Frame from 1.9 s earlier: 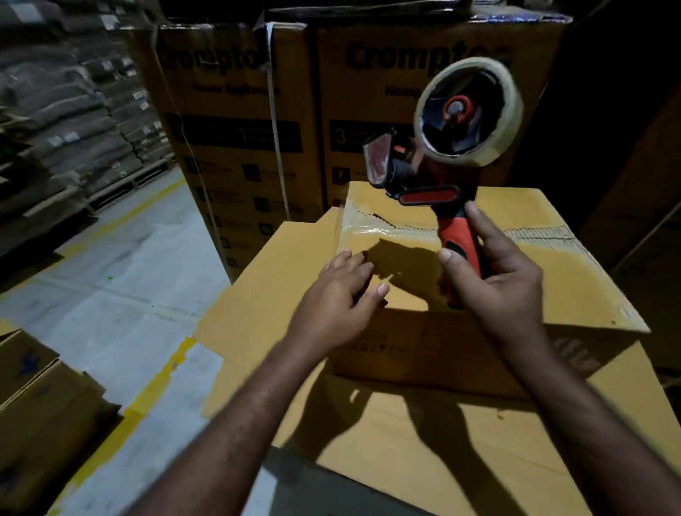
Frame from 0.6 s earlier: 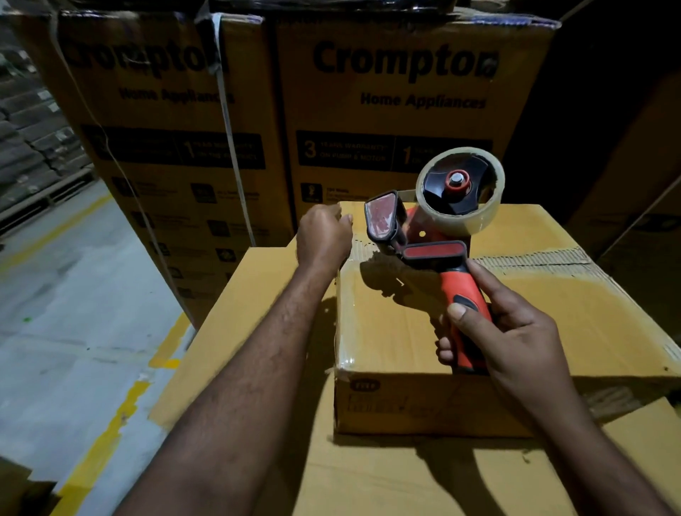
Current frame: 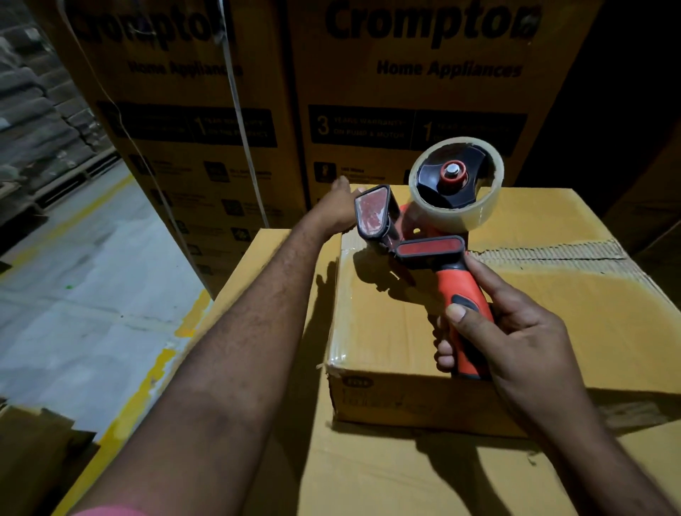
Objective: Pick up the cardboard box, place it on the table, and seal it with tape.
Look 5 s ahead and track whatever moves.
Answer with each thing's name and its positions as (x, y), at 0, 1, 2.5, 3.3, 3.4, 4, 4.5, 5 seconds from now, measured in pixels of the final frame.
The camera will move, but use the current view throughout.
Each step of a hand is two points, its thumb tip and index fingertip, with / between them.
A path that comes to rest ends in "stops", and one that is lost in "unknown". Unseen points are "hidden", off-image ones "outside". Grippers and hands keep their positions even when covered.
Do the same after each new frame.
red tape dispenser with tape roll: (434, 234) (434, 240) outside outside outside (677, 163) (677, 165) (673, 174)
yellow-brown cardboard box with taped seam: (495, 309) (486, 301) (456, 305) (456, 305) (456, 305) (456, 305) (454, 288) (439, 293)
left hand: (371, 195)/(341, 173) (330, 302)/(351, 272) (658, 217)/(674, 224) (644, 139)/(637, 149) (627, 154)/(619, 168) (578, 174)/(572, 185) (579, 173)/(577, 173) (555, 166)/(553, 175)
right hand: (455, 316)/(467, 250) (455, 320)/(467, 257) outside outside outside (674, 239)/outside (663, 229)/outside (661, 236)/outside

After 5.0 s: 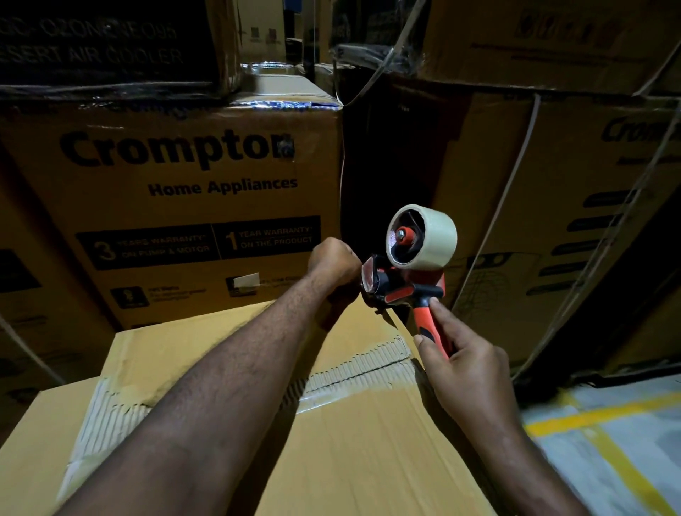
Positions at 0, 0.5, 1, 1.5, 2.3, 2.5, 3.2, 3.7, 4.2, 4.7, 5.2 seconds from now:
red tape dispenser with tape roll: (413, 279) (406, 285) (409, 286) (441, 317) (467, 354) (495, 388) (518, 411) (557, 472) (577, 475) outside outside
yellow-brown cardboard box with taped seam: (282, 415) (281, 407) (277, 416) (280, 415) (283, 421) (284, 421) (281, 419) (277, 433) (259, 466) (265, 470) (264, 488)
left hand: (352, 260)/(353, 268) (360, 274)/(359, 277) (363, 278)/(359, 295) (372, 279)/(357, 294) (393, 294)/(385, 282) (394, 293)/(386, 282) (424, 329)/(417, 308) (451, 398)/(453, 354) outside/(446, 399) outside/(442, 398) outside/(463, 409)
right hand: (421, 338)/(437, 296) (417, 342)/(430, 297) (424, 334)/(432, 289) (464, 381)/(467, 326) (500, 433)/(493, 361) (538, 487)/(528, 401) outside/(554, 425) outside/(598, 489) outside/(609, 475) outside outside

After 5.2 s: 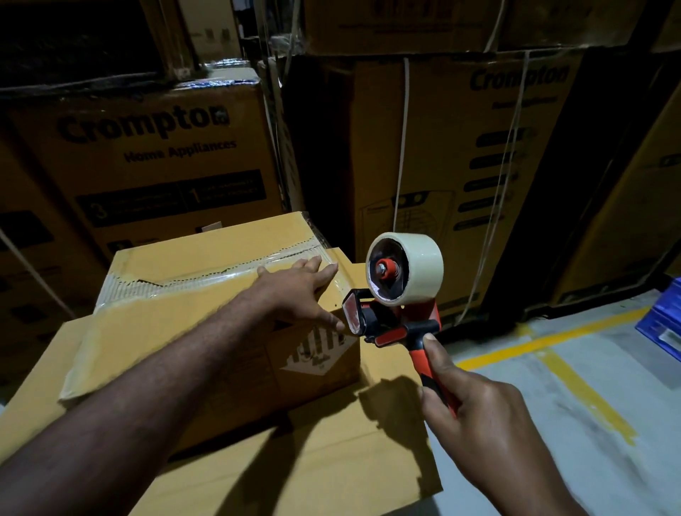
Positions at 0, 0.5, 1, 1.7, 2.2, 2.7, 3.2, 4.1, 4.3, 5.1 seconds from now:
red tape dispenser with tape roll: (401, 315) (399, 328) (400, 332) (390, 329) (377, 349) (429, 310) (363, 318) (309, 335) (308, 336) (309, 323)
yellow-brown cardboard box with taped seam: (218, 325) (222, 325) (222, 327) (221, 322) (212, 324) (211, 317) (141, 319) (113, 311) (110, 308) (105, 309)
left hand: (341, 323)/(335, 258) (340, 326)/(335, 258) (351, 323)/(344, 265) (359, 316)/(350, 273) (349, 320)/(348, 273) (354, 296)/(334, 287) (272, 316)/(260, 277) (249, 306)/(244, 293) (260, 308)/(246, 303) (247, 277)/(245, 260)
right hand: (415, 381)/(424, 322) (410, 423)/(415, 352) (409, 437)/(418, 360) (394, 428)/(402, 360) (392, 449)/(395, 375) (437, 368)/(454, 324) (363, 357)/(380, 323) (296, 371)/(313, 346) (300, 361)/(314, 352) (225, 320)/(245, 285)

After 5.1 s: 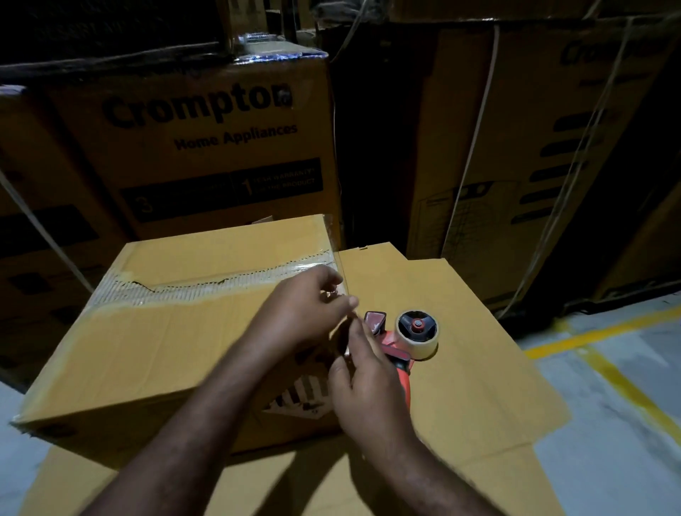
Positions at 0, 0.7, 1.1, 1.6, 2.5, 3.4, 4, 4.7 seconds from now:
yellow-brown cardboard box with taped seam: (197, 335) (218, 332) (220, 324) (218, 318) (218, 324) (215, 313) (205, 321) (203, 349)
left hand: (352, 293)/(342, 271) (338, 255)/(315, 221) (336, 235)/(318, 209) (326, 220)/(319, 217) (332, 213)/(332, 219) (360, 327)/(367, 304) (368, 341)/(339, 338) (239, 422)/(233, 381)
right hand: (335, 348)/(350, 303) (327, 344)/(345, 305) (325, 343)/(343, 302) (321, 347)/(347, 353) (332, 272)/(334, 267) (345, 360)/(342, 327) (370, 316)/(348, 310) (279, 337)/(257, 318)

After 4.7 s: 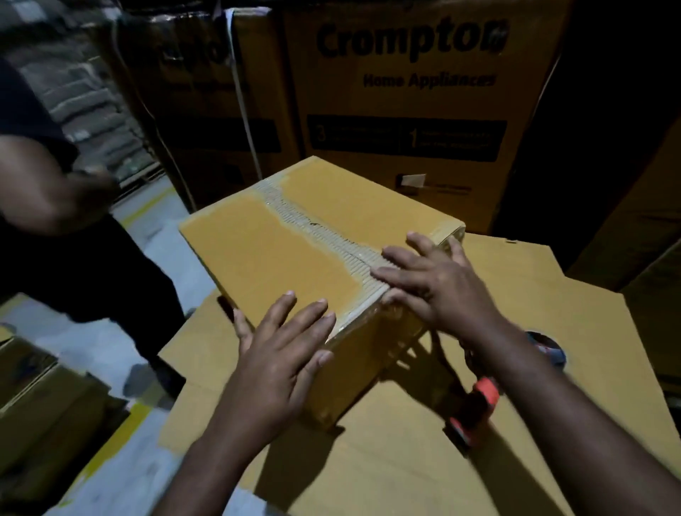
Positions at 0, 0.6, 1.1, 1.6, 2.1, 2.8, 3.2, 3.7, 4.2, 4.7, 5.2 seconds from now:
yellow-brown cardboard box with taped seam: (319, 271) (319, 274) (295, 270) (317, 224) (633, 203) hidden outside outside outside (611, 497) (610, 488)
left hand: (324, 344)/(332, 309) (283, 350)/(286, 310) (189, 311)/(190, 288) (151, 196)/(162, 181) (383, 83)/(397, 74) unknown
right hand: (385, 292)/(372, 266) (347, 327)/(327, 312) (381, 271)/(390, 225) (375, 208)/(417, 158) unknown

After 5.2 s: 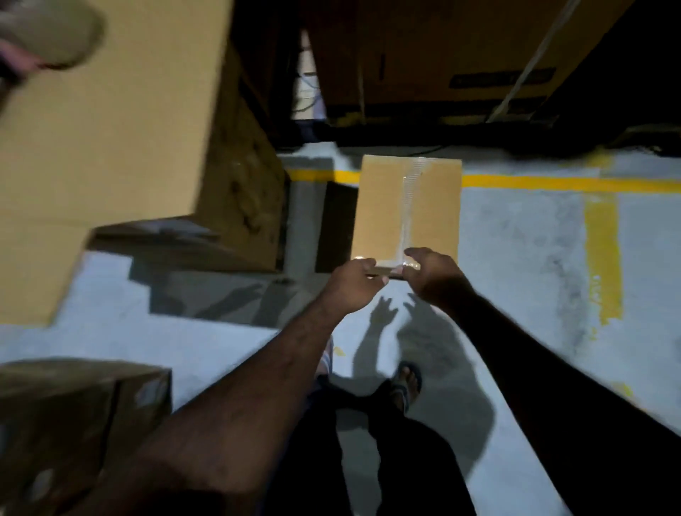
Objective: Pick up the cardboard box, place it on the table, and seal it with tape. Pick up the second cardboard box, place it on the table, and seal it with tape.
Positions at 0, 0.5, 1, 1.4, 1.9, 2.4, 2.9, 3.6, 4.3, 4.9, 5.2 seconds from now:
red tape dispenser with tape roll: (37, 43) (37, 43) (37, 43) (37, 43) (37, 43) (37, 43) (37, 43) (37, 43) (37, 43) (23, 29) (10, 27)
left hand: (388, 280)/(377, 273) outside/(14, 389) outside outside outside outside outside unknown
right hand: (400, 264)/(408, 252) outside outside outside outside outside outside unknown

